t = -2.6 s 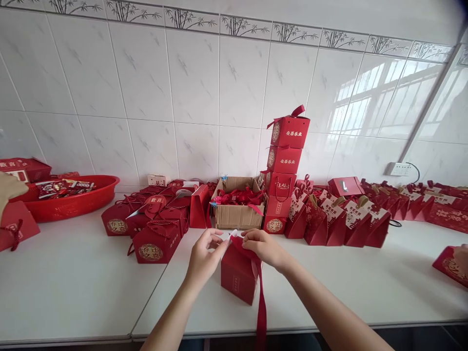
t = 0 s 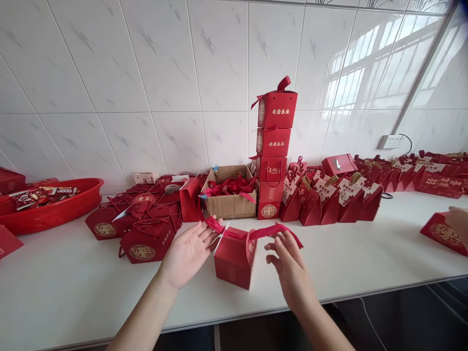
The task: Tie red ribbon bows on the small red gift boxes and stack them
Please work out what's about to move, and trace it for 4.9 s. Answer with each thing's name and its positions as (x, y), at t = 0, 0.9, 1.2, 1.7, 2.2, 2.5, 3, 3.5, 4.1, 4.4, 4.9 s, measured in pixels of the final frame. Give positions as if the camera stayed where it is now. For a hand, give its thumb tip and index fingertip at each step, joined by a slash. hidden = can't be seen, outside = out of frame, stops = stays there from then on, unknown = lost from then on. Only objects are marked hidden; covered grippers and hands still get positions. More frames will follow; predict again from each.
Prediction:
small red gift box: (235, 257) (242, 267) (240, 270) (239, 271) (242, 271) (242, 272) (243, 272) (241, 270) stops
red satin ribbon: (245, 234) (242, 238) (239, 240) (238, 239) (240, 238) (240, 239) (240, 239) (239, 238) (241, 201) (241, 202) (234, 208)
left hand: (204, 222)/(215, 214) (213, 189)/(218, 191) (213, 175)/(219, 175) (212, 160)/(220, 161) (224, 165)/(232, 168) (227, 165)/(235, 167) (233, 168)/(238, 170) (239, 169)/(241, 174) (250, 175)/(248, 174) (248, 181)/(245, 176) (230, 190)/(238, 200)
right hand: (277, 237)/(276, 231) (271, 186)/(273, 196) (268, 186)/(271, 196) (262, 178)/(271, 192) (256, 165)/(273, 180) (256, 167)/(266, 181) (257, 165)/(263, 177) (248, 167)/(251, 167) (242, 168)/(247, 184) (242, 168)/(251, 185) (251, 200)/(243, 201)

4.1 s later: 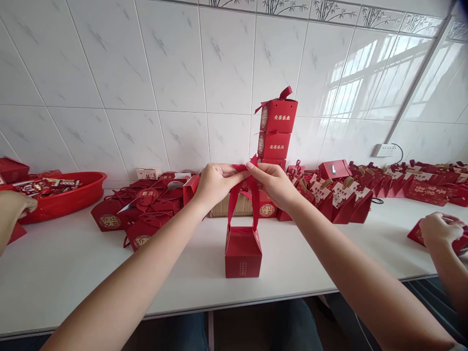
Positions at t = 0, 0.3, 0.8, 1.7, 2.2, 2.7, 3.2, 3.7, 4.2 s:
red satin ribbon: (244, 195) (244, 196) (237, 202) (242, 227) (243, 237) (245, 238) (245, 238) (245, 238) (246, 233)
left hand: (253, 172)/(251, 172) (252, 177)/(248, 174) (234, 185)/(241, 194) (173, 236)/(178, 231) (217, 239)/(215, 236) (238, 241)/(229, 240) (237, 242)/(227, 246) (238, 241)/(229, 242) (239, 242)/(230, 240)
right hand: (247, 165)/(250, 180) (247, 166)/(253, 181) (253, 195)/(245, 196) (299, 228)/(307, 243) (268, 230)/(268, 233) (253, 235)/(264, 247) (257, 236)/(265, 240) (266, 238)/(275, 247) (251, 226)/(244, 222)

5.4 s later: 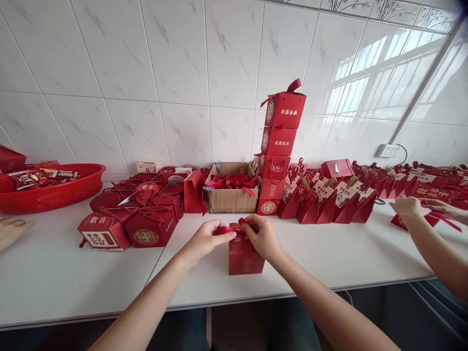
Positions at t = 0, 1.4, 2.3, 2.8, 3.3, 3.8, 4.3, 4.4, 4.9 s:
small red gift box: (246, 252) (244, 250) (241, 251) (240, 251) (236, 257) stops
red satin ribbon: (240, 229) (243, 224) (242, 228) (240, 227) (243, 239) (246, 241) stops
left hand: (236, 233)/(227, 236) (241, 229)/(240, 232) (240, 227)/(240, 229) (239, 231)/(239, 228) (237, 235)/(238, 238) (238, 233)/(240, 235) (234, 231)/(239, 234) (232, 232)/(237, 234) (233, 238)/(234, 236)
right hand: (244, 224)/(241, 226) (243, 222)/(253, 218) (244, 226)/(243, 234) (242, 225)/(237, 235) (251, 231)/(247, 230) (246, 225)/(244, 221) (250, 234)/(235, 241) stops

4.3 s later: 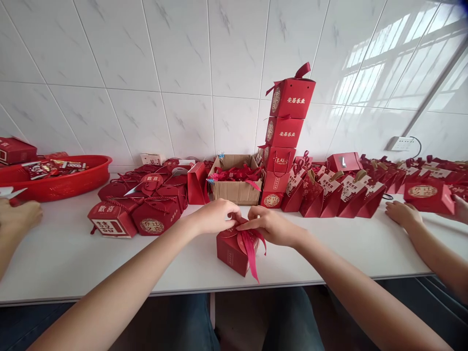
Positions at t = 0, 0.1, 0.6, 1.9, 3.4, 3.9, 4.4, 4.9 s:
left hand: (236, 222)/(240, 226) (234, 223)/(239, 225) (234, 229)/(235, 227) (242, 228)/(236, 233) (236, 228)/(231, 228) (236, 227)/(234, 229) (239, 231)/(235, 230) (246, 217)/(236, 226)
right hand: (252, 225)/(237, 232) (253, 227)/(237, 233) (254, 228)/(237, 233) (252, 228)/(238, 236) (252, 229)/(237, 237) (251, 228)/(236, 237) (253, 228)/(240, 233) (250, 219)/(248, 216)

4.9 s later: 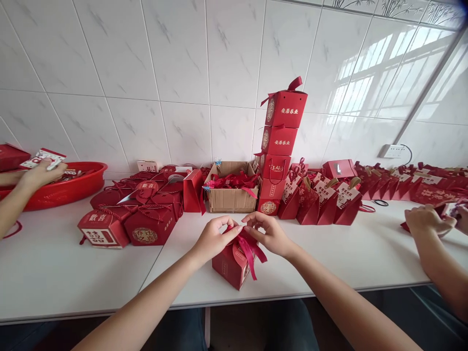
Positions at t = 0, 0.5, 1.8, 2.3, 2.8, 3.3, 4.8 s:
small red gift box: (233, 260) (235, 261) (236, 264) (237, 263) (236, 263) (237, 263) (237, 270)
left hand: (242, 226)/(231, 235) (242, 231)/(234, 238) (242, 231)/(227, 241) (241, 236)/(227, 243) (241, 238)/(232, 243) (243, 236)/(238, 242) (243, 248)/(234, 248)
right hand: (246, 228)/(244, 224) (246, 226)/(246, 222) (244, 224)/(247, 232) (248, 219)/(250, 226) (252, 215)/(253, 221) (241, 259)/(255, 279) (251, 229)/(256, 236)

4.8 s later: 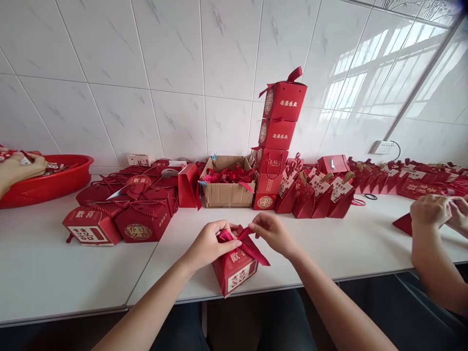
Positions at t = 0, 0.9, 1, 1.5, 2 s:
red satin ribbon: (241, 240) (230, 246) stops
left hand: (241, 243)/(231, 243) (228, 229)/(225, 241) (230, 231)/(221, 241) (227, 230)/(220, 240) (226, 217)/(232, 226)
right hand: (249, 224)/(254, 230) (233, 246)/(232, 248) (233, 248)/(236, 250) (233, 249)/(237, 251) (253, 236)/(256, 240)

